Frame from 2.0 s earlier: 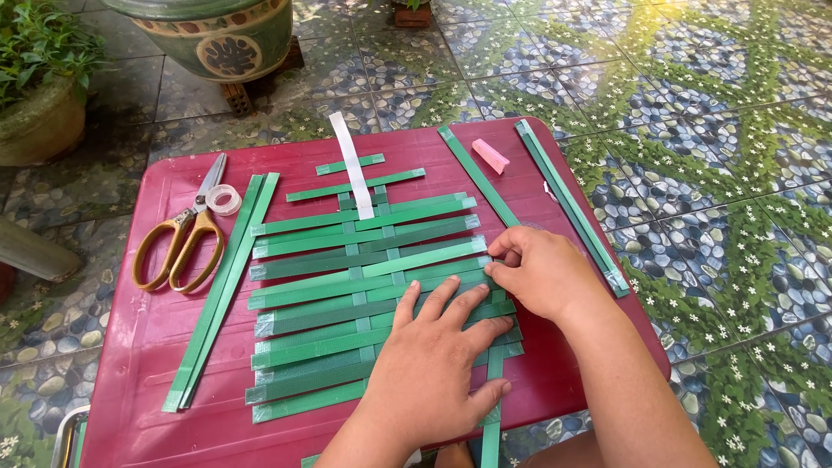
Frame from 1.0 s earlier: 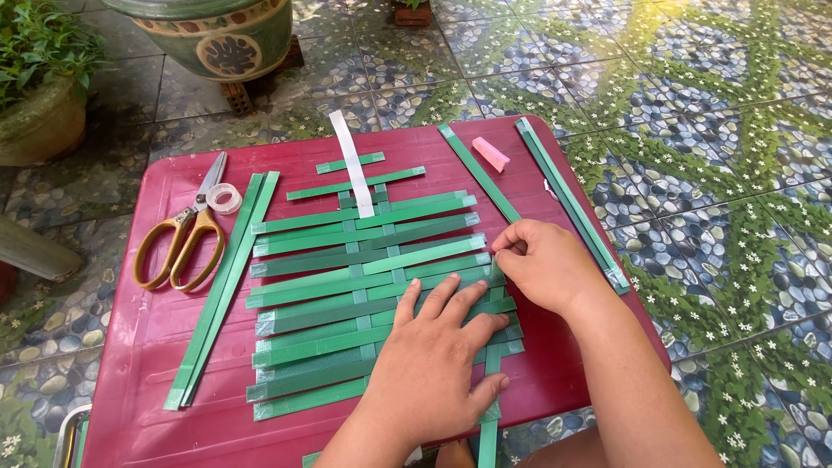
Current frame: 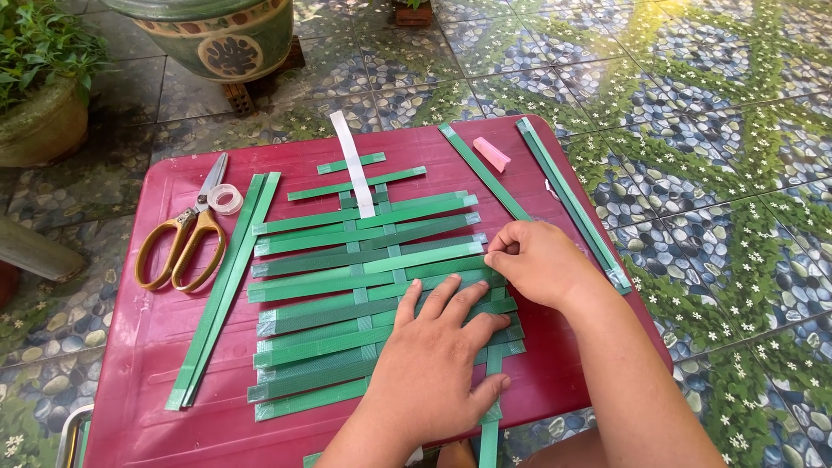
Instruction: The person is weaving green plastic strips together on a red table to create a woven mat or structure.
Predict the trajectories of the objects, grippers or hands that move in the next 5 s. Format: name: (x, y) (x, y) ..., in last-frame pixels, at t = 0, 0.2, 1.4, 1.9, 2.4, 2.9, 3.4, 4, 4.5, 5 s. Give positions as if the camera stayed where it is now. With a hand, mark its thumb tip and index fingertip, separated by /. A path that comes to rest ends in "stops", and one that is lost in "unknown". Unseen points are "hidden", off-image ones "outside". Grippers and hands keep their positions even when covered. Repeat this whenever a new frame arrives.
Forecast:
right hand: (491, 256)/(493, 264) (497, 256)/(497, 264) (510, 247)/(499, 241) (512, 246)/(493, 240) (512, 242)/(494, 231) (511, 249)/(488, 232) (513, 247)/(488, 237) (510, 245)/(490, 243) (512, 246)/(487, 242) (505, 252)/(478, 238)

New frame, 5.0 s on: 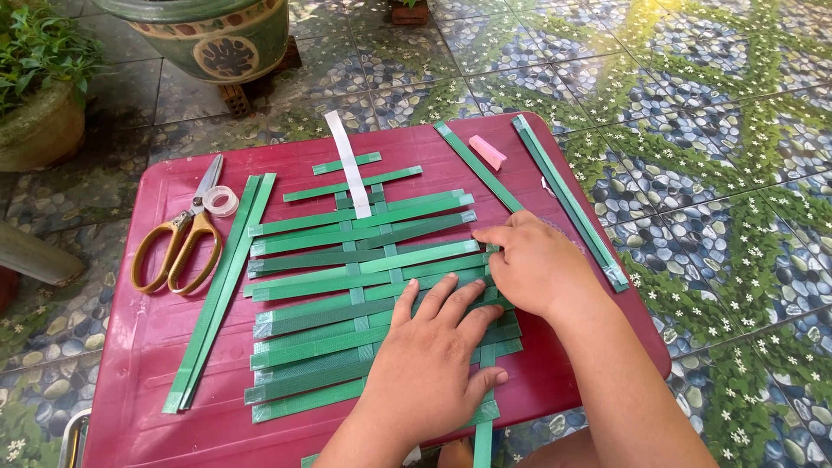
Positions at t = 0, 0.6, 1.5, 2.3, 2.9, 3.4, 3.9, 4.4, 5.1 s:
right hand: (501, 250)/(475, 236) (506, 252)/(479, 239) (507, 251)/(481, 240) (510, 247)/(485, 226) (481, 247)/(469, 230) (481, 244)/(474, 245) (454, 244)/(488, 235) (471, 243)/(485, 235) (489, 232)/(485, 218)

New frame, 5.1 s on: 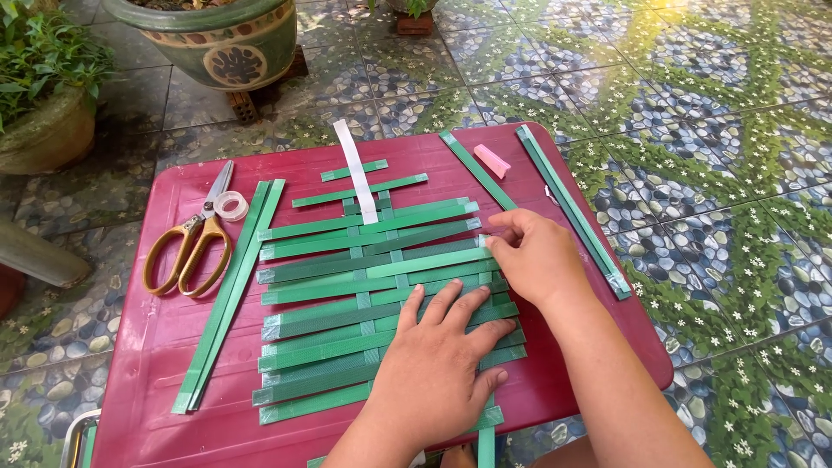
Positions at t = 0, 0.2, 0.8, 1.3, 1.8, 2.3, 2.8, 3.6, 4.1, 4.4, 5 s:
long green plastic weaving strip: (489, 360) (489, 363) (488, 355) (484, 332) stops
left hand: (504, 372)/(511, 327) (502, 373)/(510, 327) (484, 319)/(485, 273) (453, 231)/(459, 219) (447, 231)/(458, 230) (455, 239)/(460, 236) (456, 242)/(460, 237) (456, 240)/(462, 240) (456, 240)/(462, 238) (458, 241)/(462, 233) (451, 239)/(458, 225)
right hand: (493, 240)/(489, 226) (496, 235)/(484, 219) (501, 237)/(485, 227) (512, 239)/(501, 224) (476, 260)/(488, 231) (464, 280)/(489, 231) (465, 283)/(489, 235) (464, 283)/(489, 234) (482, 265)/(491, 237) (495, 257)/(487, 234) (494, 259)/(487, 246)

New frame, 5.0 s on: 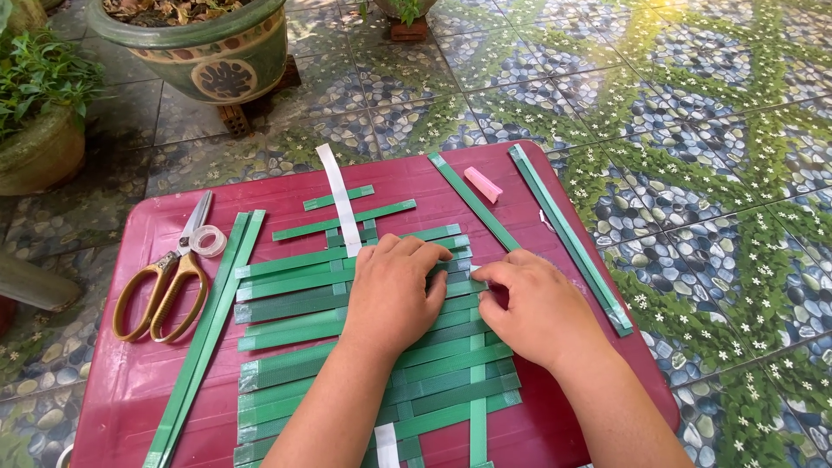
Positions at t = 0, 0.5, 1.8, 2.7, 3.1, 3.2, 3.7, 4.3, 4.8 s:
left hand: (439, 274)/(447, 258) (430, 263)/(443, 251) (399, 247)/(418, 229) (431, 281)/(438, 273) (444, 292)/(449, 286) (445, 293)/(451, 288) (447, 298)/(454, 284) (448, 297)/(455, 284) (446, 297)/(457, 291)
right hand: (486, 295)/(478, 279) (496, 287)/(484, 264) (480, 284)/(472, 269) (494, 286)/(482, 270) (508, 277)/(486, 260) (509, 278)/(484, 260) (506, 283)/(479, 265) (482, 293)/(475, 263) (463, 329)/(478, 265)

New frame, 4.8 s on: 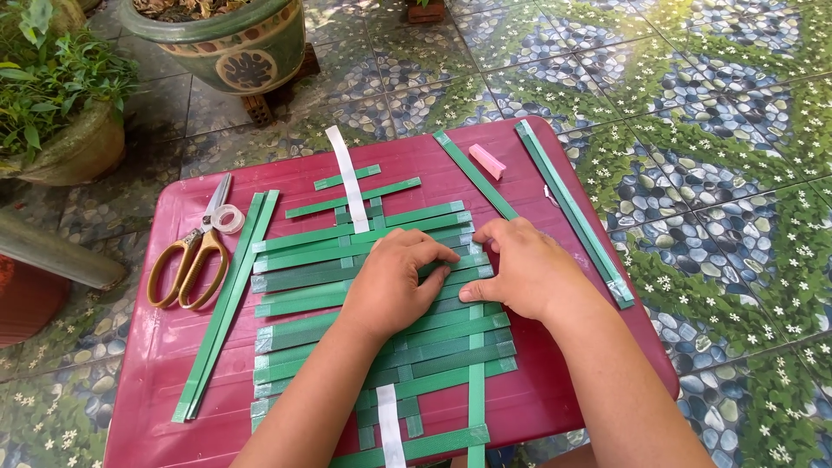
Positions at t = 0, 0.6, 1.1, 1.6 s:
right hand: (461, 298)/(479, 238) (473, 277)/(485, 246) (506, 260)/(480, 250) (511, 261)/(502, 243)

